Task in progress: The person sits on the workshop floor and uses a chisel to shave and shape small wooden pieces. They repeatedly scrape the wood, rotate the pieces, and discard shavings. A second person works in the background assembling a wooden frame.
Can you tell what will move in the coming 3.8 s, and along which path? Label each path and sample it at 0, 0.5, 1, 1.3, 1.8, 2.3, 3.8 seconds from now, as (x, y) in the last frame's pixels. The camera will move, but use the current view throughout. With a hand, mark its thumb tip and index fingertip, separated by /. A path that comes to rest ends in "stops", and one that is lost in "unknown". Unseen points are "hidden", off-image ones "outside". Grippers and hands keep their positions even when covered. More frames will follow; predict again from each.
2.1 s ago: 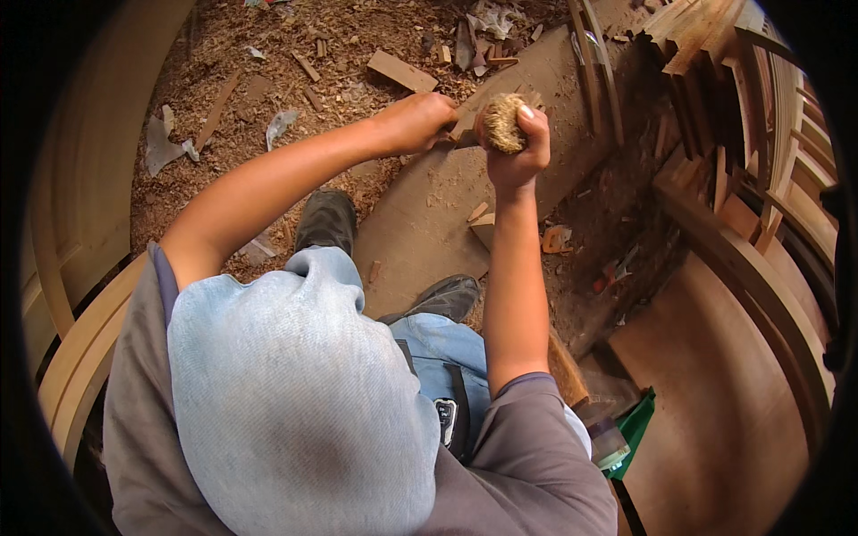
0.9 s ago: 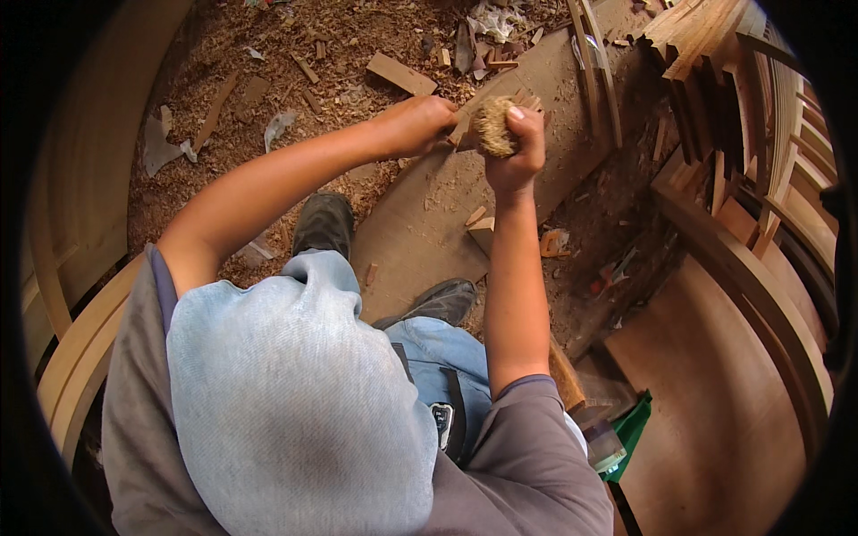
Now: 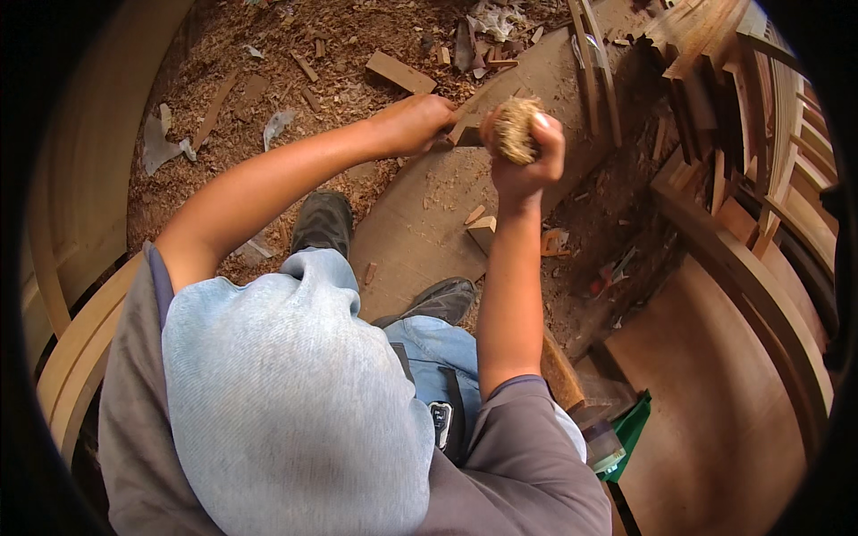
metal chisel with frayed wooden handle: (501, 133) (493, 129) (484, 129) (486, 131) (480, 133) (490, 131) (542, 178)
small thin wooden wedge: (456, 131) (456, 132) (456, 131) (455, 131) (454, 132) (453, 129) (474, 131)
left hand: (445, 138)/(451, 131) (442, 140)/(449, 130) (445, 137)/(447, 130) (444, 136)/(450, 128) (445, 137)/(449, 129) (442, 134)/(445, 128) (467, 129)/(459, 120)
right hand: (537, 124)/(507, 124) (525, 115)/(498, 120) (536, 115)/(505, 116) (530, 121)/(494, 125) (511, 123)/(497, 116) (535, 115)/(509, 116) (591, 182)/(555, 173)

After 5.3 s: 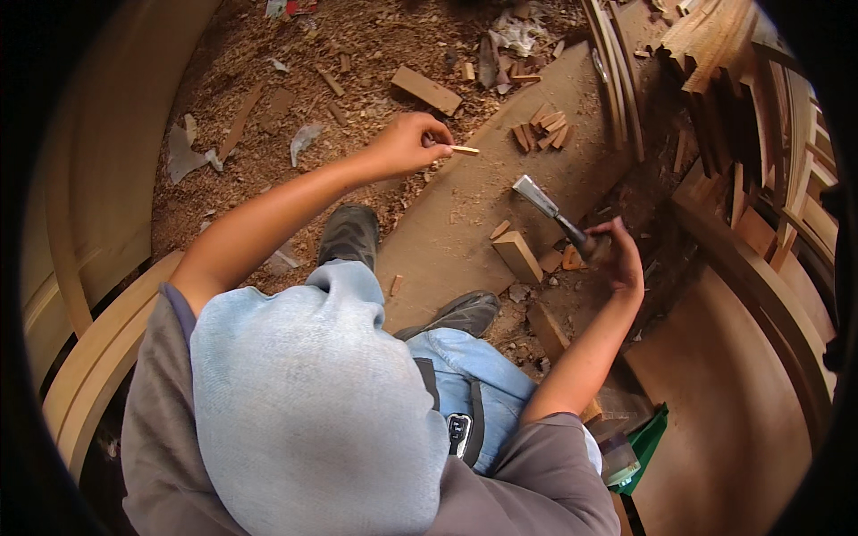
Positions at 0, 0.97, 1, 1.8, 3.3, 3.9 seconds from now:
metal chisel with frayed wooden handle: (566, 225) (529, 190) (527, 187) (541, 187) (580, 186) (571, 189)
small thin wooden wedge: (463, 150) (441, 108) (440, 106) (497, 186) (560, 160) (542, 172)
left hand: (450, 151)/(449, 146) (424, 108)/(422, 100) (424, 107)/(423, 99) (488, 185)/(488, 177) (519, 140)/(537, 134) (494, 157)/(505, 146)
right hand: (611, 221)/(594, 224) (498, 201)/(509, 199) (497, 197)/(508, 194) (504, 195)/(512, 185) (567, 164)/(562, 167) (547, 175)/(548, 174)

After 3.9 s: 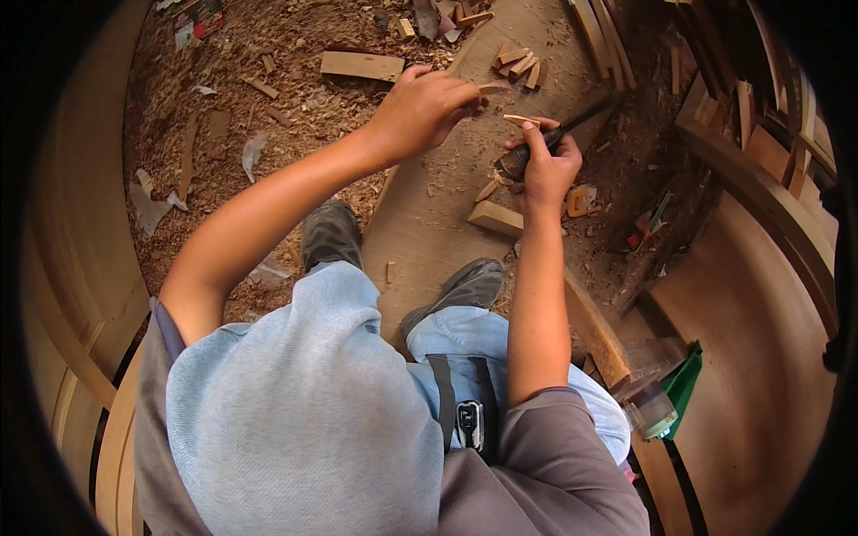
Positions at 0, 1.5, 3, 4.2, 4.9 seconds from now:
metal chisel with frayed wooden handle: (558, 133) (470, 131) (473, 171) (460, 177) (469, 168)
small thin wooden wedge: (520, 119) (448, 131) stops
small flat wooden wedge: (492, 88) (437, 129) hidden hidden hidden
left hand: (460, 114)/(469, 100) (436, 141)/(443, 122) stops
right hand: (526, 121)/(528, 120) (451, 133)/(455, 124) (470, 177)/(460, 179) (471, 176)/(454, 185) (475, 164)/(461, 178)

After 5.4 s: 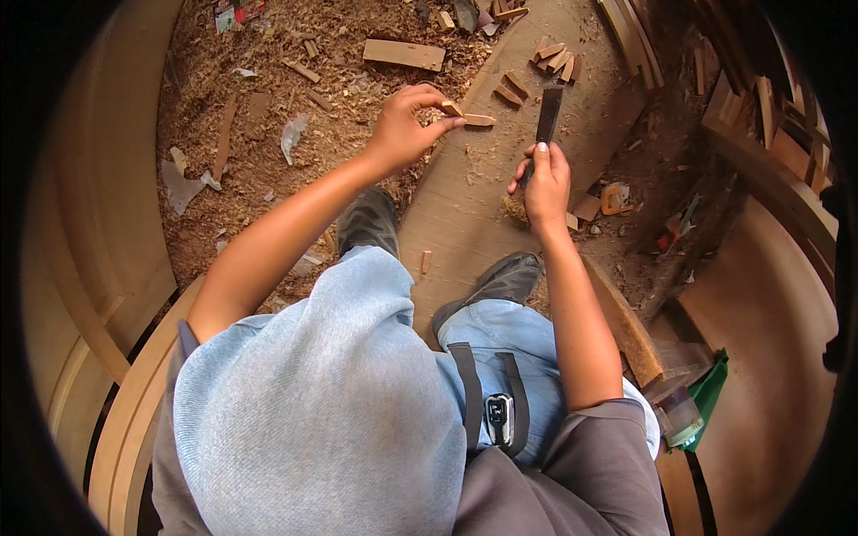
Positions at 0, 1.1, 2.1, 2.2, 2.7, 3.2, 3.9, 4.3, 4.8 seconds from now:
metal chisel with frayed wooden handle: (539, 150) (516, 131) (495, 166) (491, 169) (486, 170) (507, 163) (524, 153) (508, 150) (493, 157)
small thin wooden wedge: (452, 109) (474, 118) (479, 120) (476, 120) (477, 120) (479, 121) (465, 91) (483, 112) (485, 122)
left hand: (458, 121)/(454, 111) (474, 121)/(488, 130) (467, 126)/(464, 117) (467, 127)/(464, 118) (466, 127)/(464, 118) (465, 128)/(462, 120) (460, 107)/(452, 100) (476, 121)/(480, 107) (478, 127)/(479, 115)
right hand: (542, 142)/(526, 155) (479, 133)/(488, 135) (490, 171)/(485, 154) (487, 174)/(480, 161) (486, 170)/(475, 172) (502, 165)/(489, 166) (523, 142)/(503, 145) (505, 143)/(487, 140) (492, 152)/(479, 163)

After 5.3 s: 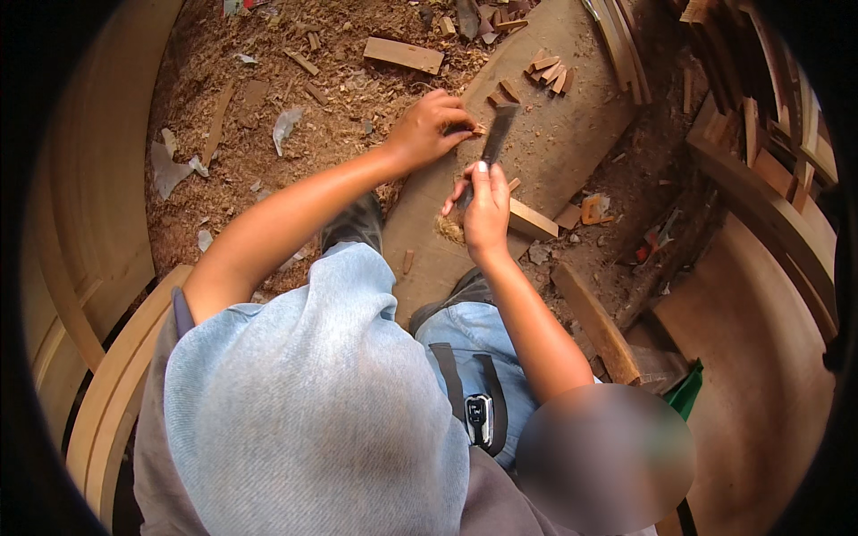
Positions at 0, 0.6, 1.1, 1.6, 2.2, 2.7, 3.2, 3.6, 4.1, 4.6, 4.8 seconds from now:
metal chisel with frayed wooden handle: (481, 167) (493, 167) (483, 169) (496, 168) (539, 145) (547, 150) (567, 159) (558, 158) (516, 141) (493, 138) (490, 137)
small thin wooden wedge: (476, 130) (478, 127) (477, 128) (478, 128) (465, 80) (455, 90) (491, 115) (495, 123) stops
small flat wooden wedge: (472, 126) (472, 126) (472, 126) (472, 126) (472, 126) (472, 126) (472, 126) (473, 125) (460, 88) (462, 60) (457, 60)
left hand: (469, 136)/(473, 125) (468, 135)/(472, 122) (468, 133)/(470, 121) (470, 133)/(470, 120) (459, 84)/(462, 92) (459, 102)/(454, 103) (483, 109)/(485, 94) (456, 128)/(463, 108) (453, 96)/(458, 82) (450, 65)/(460, 56) (448, 61)/(460, 55)
right hand: (484, 163)/(468, 173) (485, 169)/(469, 178) (489, 167)/(473, 176) (490, 169)/(474, 178) (524, 144)/(521, 142) (529, 146)/(531, 145) (550, 151)/(553, 153) (543, 154)/(549, 158) (516, 133)/(502, 129) (490, 127)/(493, 92) (485, 128)/(488, 94)

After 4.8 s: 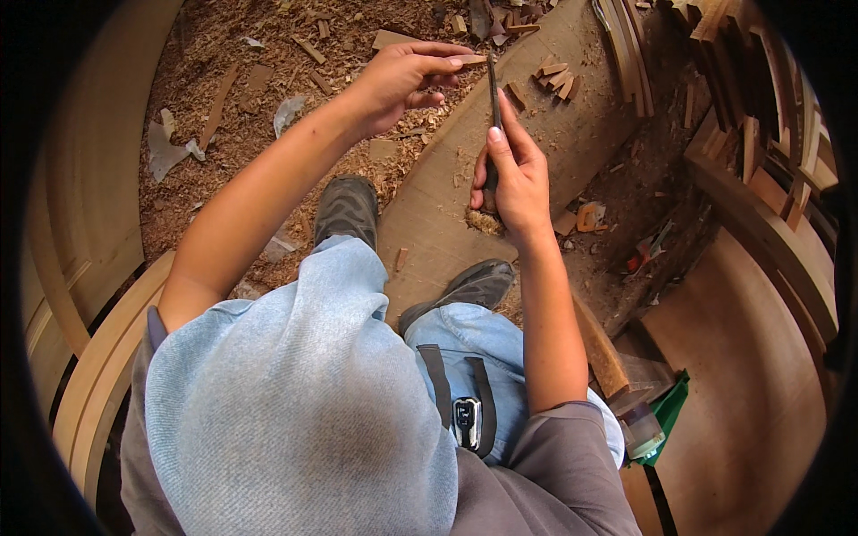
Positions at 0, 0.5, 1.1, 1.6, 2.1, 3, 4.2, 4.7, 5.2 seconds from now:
metal chisel with frayed wooden handle: (495, 139) (480, 135) (473, 128) (483, 173) (501, 186) (482, 170) (492, 147) (490, 186) (478, 191)
small flat wooden wedge: (469, 59) (461, 45) (448, 41) (465, 104) (485, 128) hidden hidden (477, 136) (479, 135)
left hand: (458, 60)/(470, 55) (449, 52)/(458, 41) (443, 45)/(451, 39) (464, 118)/(466, 107) (473, 149)/(480, 135) (466, 139)/(463, 131) (470, 107)/(468, 97) (464, 145)/(462, 137) (463, 150)/(458, 142)
right hand: (491, 129)/(495, 96) (478, 128)/(483, 95) (466, 119)/(469, 87) (473, 171)/(481, 141) (491, 189)/(497, 158) (475, 174)/(484, 148) (488, 142)/(493, 112) (483, 196)/(495, 157) (471, 194)/(482, 166)

